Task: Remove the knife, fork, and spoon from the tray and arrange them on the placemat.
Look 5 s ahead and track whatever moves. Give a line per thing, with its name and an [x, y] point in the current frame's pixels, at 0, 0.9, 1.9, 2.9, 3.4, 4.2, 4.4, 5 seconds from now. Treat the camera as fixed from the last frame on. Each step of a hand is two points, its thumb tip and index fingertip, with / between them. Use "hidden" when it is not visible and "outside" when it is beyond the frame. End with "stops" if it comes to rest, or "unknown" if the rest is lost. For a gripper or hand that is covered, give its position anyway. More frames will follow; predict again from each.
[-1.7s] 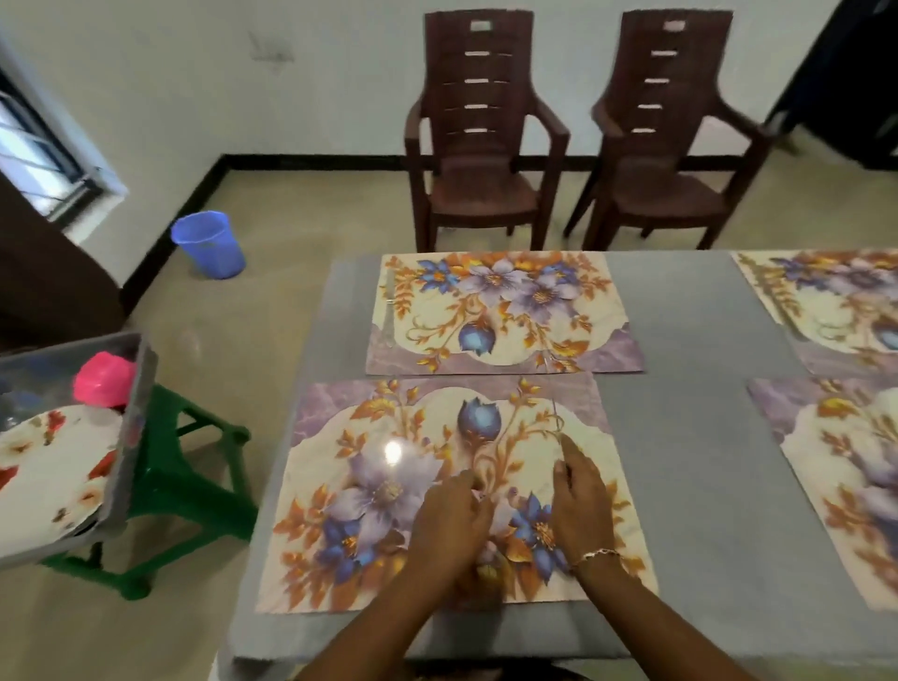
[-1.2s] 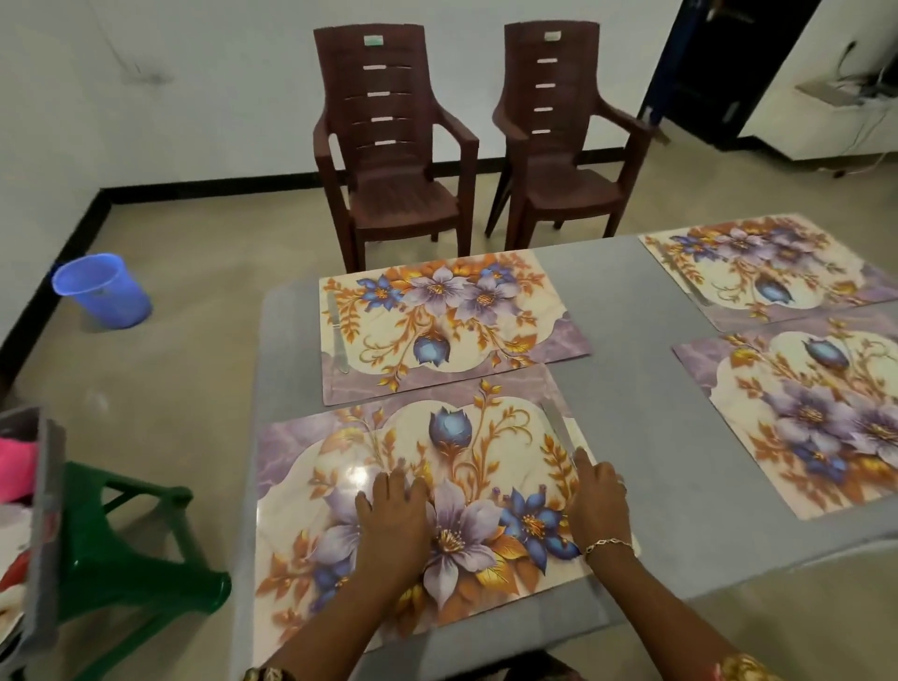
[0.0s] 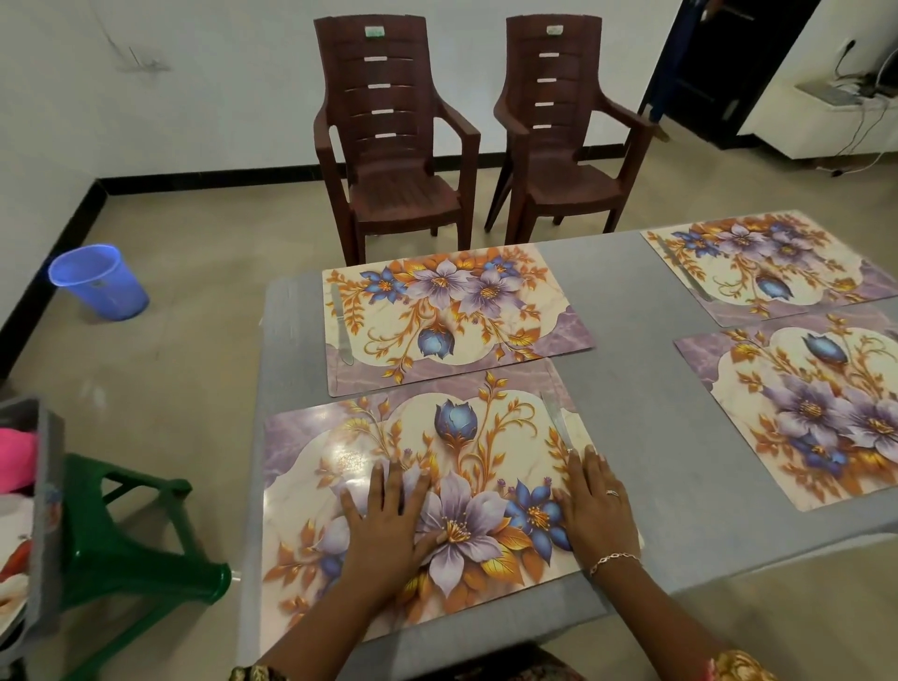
pink plastic bowl: [14, 459] [14, 459] [14, 459] outside outside stops
left hand: [439, 508]/[413, 453] [302, 564]/[281, 551] outside outside outside outside outside outside
right hand: [542, 551]/[572, 487] [417, 480]/[416, 462] outside outside outside outside outside outside

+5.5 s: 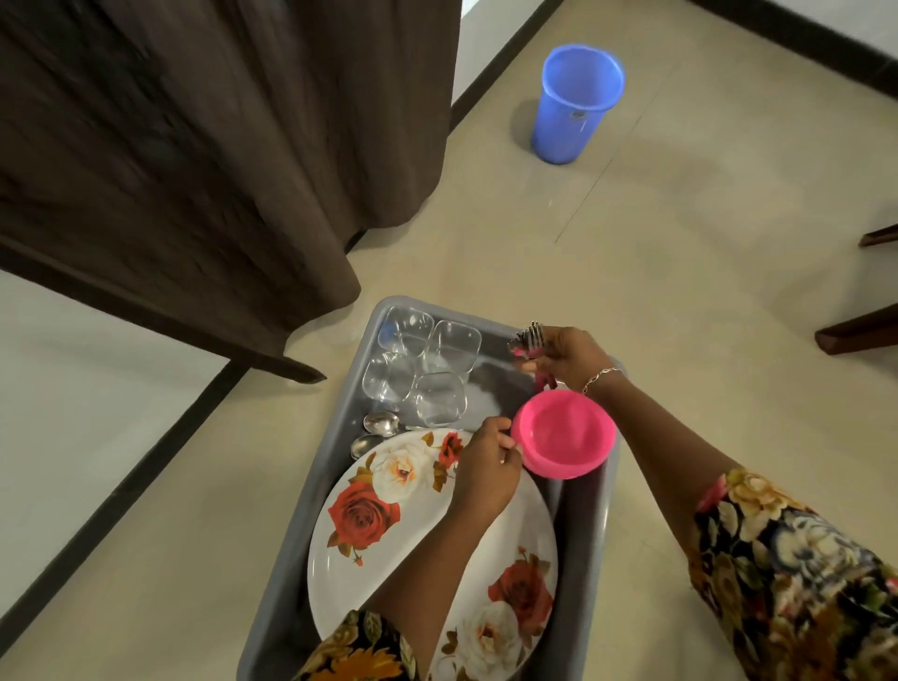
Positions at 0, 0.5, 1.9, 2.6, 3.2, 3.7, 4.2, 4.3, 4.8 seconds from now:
bunch of steel forks: [535, 351] [708, 430] hidden hidden hidden hidden hidden hidden hidden
left hand: [513, 443]/[510, 417] [687, 465]/[688, 451] unknown
right hand: [525, 371]/[514, 354] [659, 432]/[669, 420] unknown

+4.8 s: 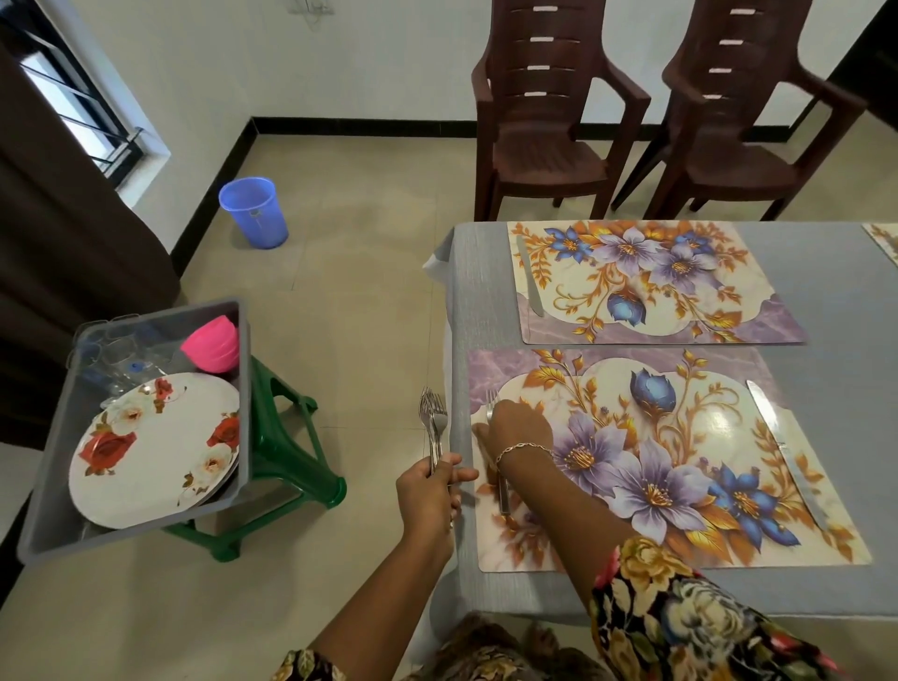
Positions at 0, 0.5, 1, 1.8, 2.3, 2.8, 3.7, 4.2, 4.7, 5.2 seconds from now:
bunch of steel forks: [435, 445] [435, 446] [464, 435] [888, 475] outside outside outside outside outside outside
left hand: [446, 459]/[462, 459] [446, 458]/[462, 459] [475, 450]/[490, 450] outside outside outside outside outside outside outside
right hand: [482, 416]/[497, 415] [499, 415]/[514, 425] [524, 406]/[529, 435] outside outside outside outside outside outside outside

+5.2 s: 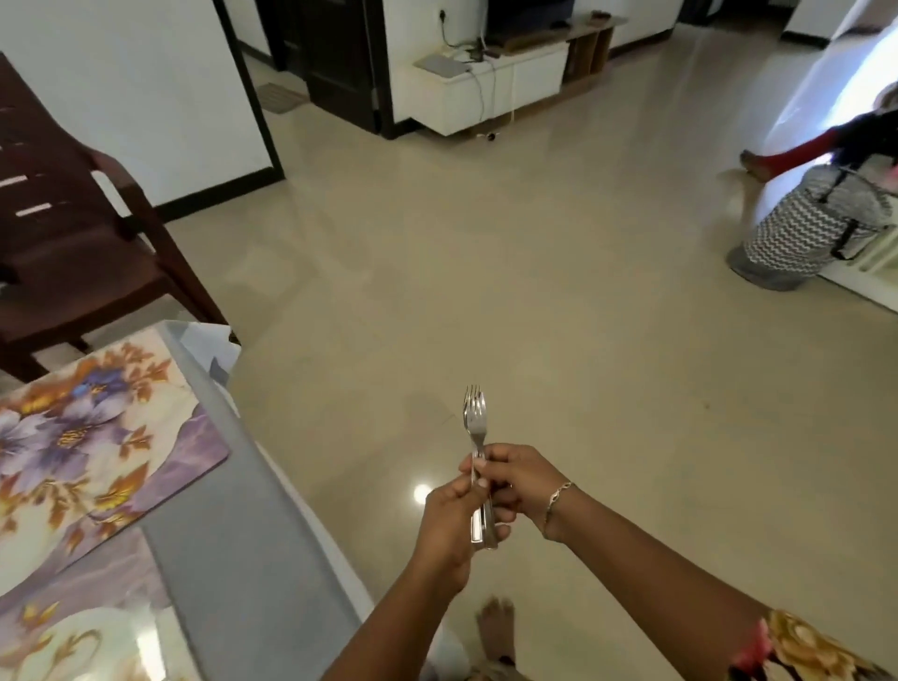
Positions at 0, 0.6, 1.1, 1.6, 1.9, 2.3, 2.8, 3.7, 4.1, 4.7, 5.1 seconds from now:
bunch of steel forks: [478, 463] [380, 277] [325, 203] [150, 187] hidden hidden hidden hidden hidden hidden hidden
steel fork: hidden hidden hidden [156, 165] [63, 202] outside [55, 341] [163, 388] stops
steel fork: hidden hidden hidden hidden [62, 230] [29, 268] [122, 336] [191, 337] [187, 342] outside outside
left hand: [487, 480]/[505, 479] [387, 292]/[399, 300] [334, 210]/[347, 213] [168, 190]/[180, 189] [79, 219]/[94, 217] [44, 254]/[24, 253] [123, 325]/[110, 320] [178, 337]/[166, 331] [172, 343]/[162, 337] outside outside
right hand: [472, 463]/[463, 475] [389, 287]/[389, 290] [328, 210]/[334, 207] [169, 186]/[171, 178] [77, 219]/[79, 212] outside [63, 349]/[53, 339] [161, 406]/[158, 386] [165, 406]/[159, 383] outside outside

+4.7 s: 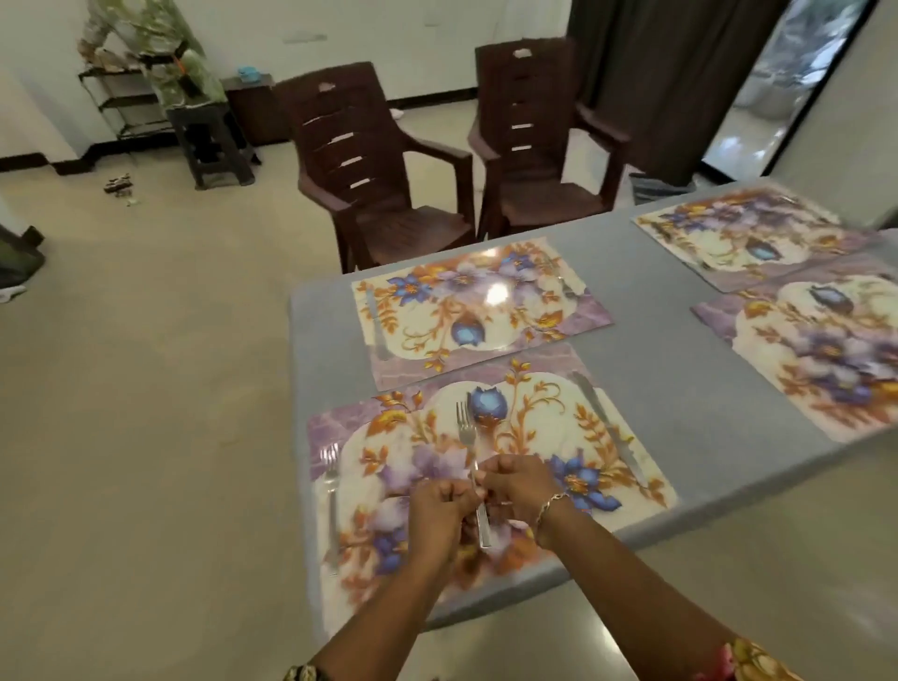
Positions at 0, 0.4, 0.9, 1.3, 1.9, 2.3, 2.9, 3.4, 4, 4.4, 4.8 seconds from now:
steel fork: [474, 473] [799, 478] outside [814, 353] [776, 352] [776, 354] [771, 361] [771, 361] [771, 361] [771, 361] hidden
left hand: [477, 497]/[484, 503] [782, 503]/[790, 515] [833, 410]/[845, 414] [770, 354]/[779, 355] [788, 379]/[746, 340] [811, 387]/[753, 340] [822, 401]/[756, 348] [823, 403]/[750, 347] [820, 409]/[751, 350] outside outside
right hand: [475, 478]/[477, 479] [780, 478]/[806, 484] outside [822, 364]/[823, 355] [782, 362]/[786, 354] [780, 356]/[787, 357] [788, 357]/[764, 335] [880, 329]/[869, 303] [880, 339]/[872, 302] outside outside

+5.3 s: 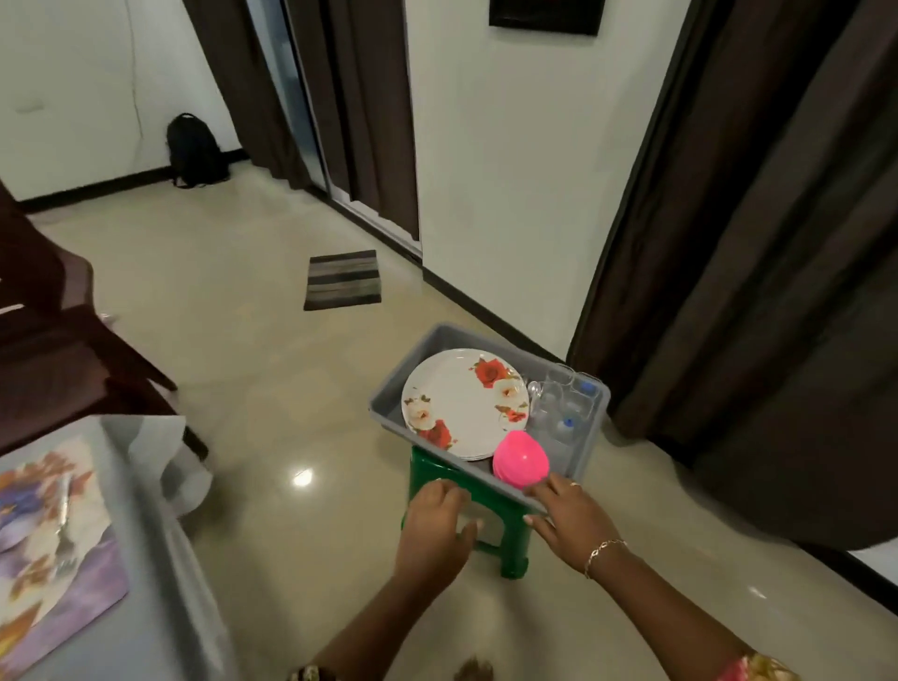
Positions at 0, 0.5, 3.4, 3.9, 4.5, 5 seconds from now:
bunch of steel spoons: [535, 393] [535, 393] hidden [522, 372] [566, 353] [559, 351]
left hand: [477, 518]/[469, 490] [532, 398]/[524, 384] [494, 376]/[516, 367] [503, 367]/[524, 362] [518, 390]/[532, 389] [513, 385]/[526, 368]
right hand: [522, 509]/[520, 483] [571, 396]/[567, 386] unknown

